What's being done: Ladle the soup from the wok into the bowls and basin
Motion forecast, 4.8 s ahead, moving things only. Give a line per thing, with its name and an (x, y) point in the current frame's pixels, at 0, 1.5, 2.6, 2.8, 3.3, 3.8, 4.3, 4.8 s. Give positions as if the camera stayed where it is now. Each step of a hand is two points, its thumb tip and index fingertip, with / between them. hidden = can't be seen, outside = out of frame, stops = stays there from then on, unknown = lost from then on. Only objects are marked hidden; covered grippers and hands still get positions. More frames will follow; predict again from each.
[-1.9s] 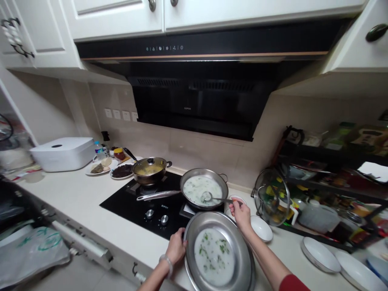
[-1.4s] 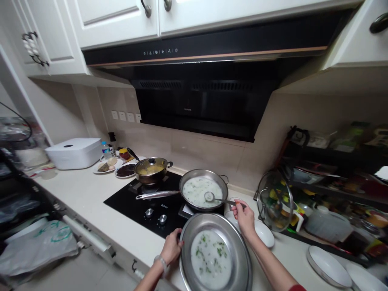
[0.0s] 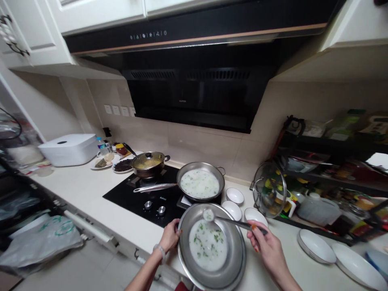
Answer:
steel ladle: (229, 221) (221, 194) stops
right hand: (252, 225)/(248, 221) (234, 200)/(231, 196) (231, 192)/(231, 192) (232, 192)/(231, 192) (233, 191)/(232, 192) (234, 192)/(233, 192) stops

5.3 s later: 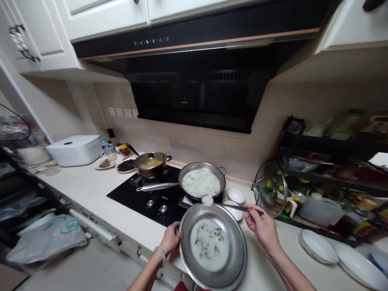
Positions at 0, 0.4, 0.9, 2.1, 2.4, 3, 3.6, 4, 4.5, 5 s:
steel ladle: (228, 205) (230, 229) (225, 238) (217, 194) (219, 194) (220, 194) (220, 193) (222, 195) (225, 198) (219, 192)
right hand: (249, 207)/(246, 205) (249, 233)/(245, 229) (244, 262)/(238, 248) (231, 192)/(230, 192) (233, 192)/(233, 192) (234, 192)/(234, 193) (236, 193)/(235, 193) (241, 195)/(240, 195) (245, 199)/(244, 198) (231, 193)/(229, 191)

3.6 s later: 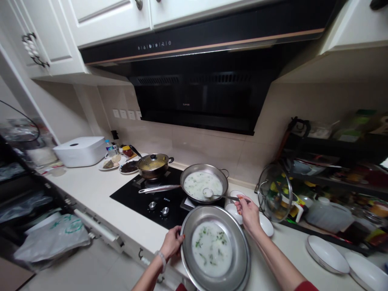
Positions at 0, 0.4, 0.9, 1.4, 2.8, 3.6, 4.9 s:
steel ladle: (222, 196) (224, 198) (228, 201) (221, 194) (232, 234) (235, 209) (225, 193)
right hand: (239, 195)/(238, 196) (244, 199)/(243, 198) (248, 202)/(247, 201) (233, 196)/(232, 194) (253, 241)/(247, 235) (262, 216)/(259, 214) (238, 193)/(237, 193)

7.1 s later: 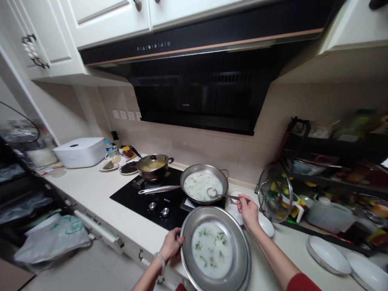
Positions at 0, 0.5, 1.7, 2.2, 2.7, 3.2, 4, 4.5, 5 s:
steel ladle: (226, 195) (227, 196) (233, 234) (229, 194) (219, 193) (225, 193) (224, 195) (227, 198) (231, 229)
right hand: (240, 195)/(239, 195) (245, 197)/(244, 197) (256, 251)/(250, 242) (245, 200)/(243, 198) (230, 195)/(228, 193) (237, 194)/(236, 193) (239, 194)/(239, 195) (246, 200)/(245, 198) (255, 232)/(251, 229)

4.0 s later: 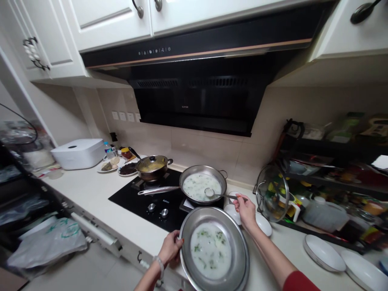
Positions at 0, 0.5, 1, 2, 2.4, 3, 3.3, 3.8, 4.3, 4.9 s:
steel ladle: (222, 195) (226, 198) (230, 228) (231, 201) (221, 193) (221, 194) (223, 195) (224, 195) (230, 201) (234, 232)
right hand: (237, 194)/(237, 195) (244, 199)/(243, 198) (252, 230)/(249, 228) (249, 209)/(247, 205) (231, 199)/(228, 195) (234, 194)/(233, 193) (235, 195)/(234, 194) (239, 194)/(239, 195) (250, 203)/(249, 202) (257, 242)/(252, 237)

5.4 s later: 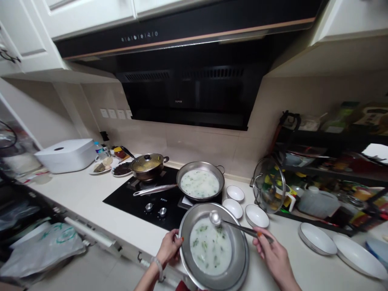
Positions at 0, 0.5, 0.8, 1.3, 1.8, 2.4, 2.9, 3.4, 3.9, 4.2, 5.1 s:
steel ladle: (234, 226) (226, 190) (219, 190) (219, 192) (219, 192) (220, 191) (222, 191) (228, 198) (228, 229) (228, 218) (217, 190)
right hand: (258, 235)/(253, 230) (242, 195)/(239, 192) (229, 195)/(226, 191) (233, 189)/(232, 190) (234, 190)/(233, 190) (234, 191)/(232, 191) (237, 191)/(236, 191) (248, 198)/(246, 197) (247, 239)/(241, 232) (250, 231)/(244, 222) (229, 190)/(227, 189)

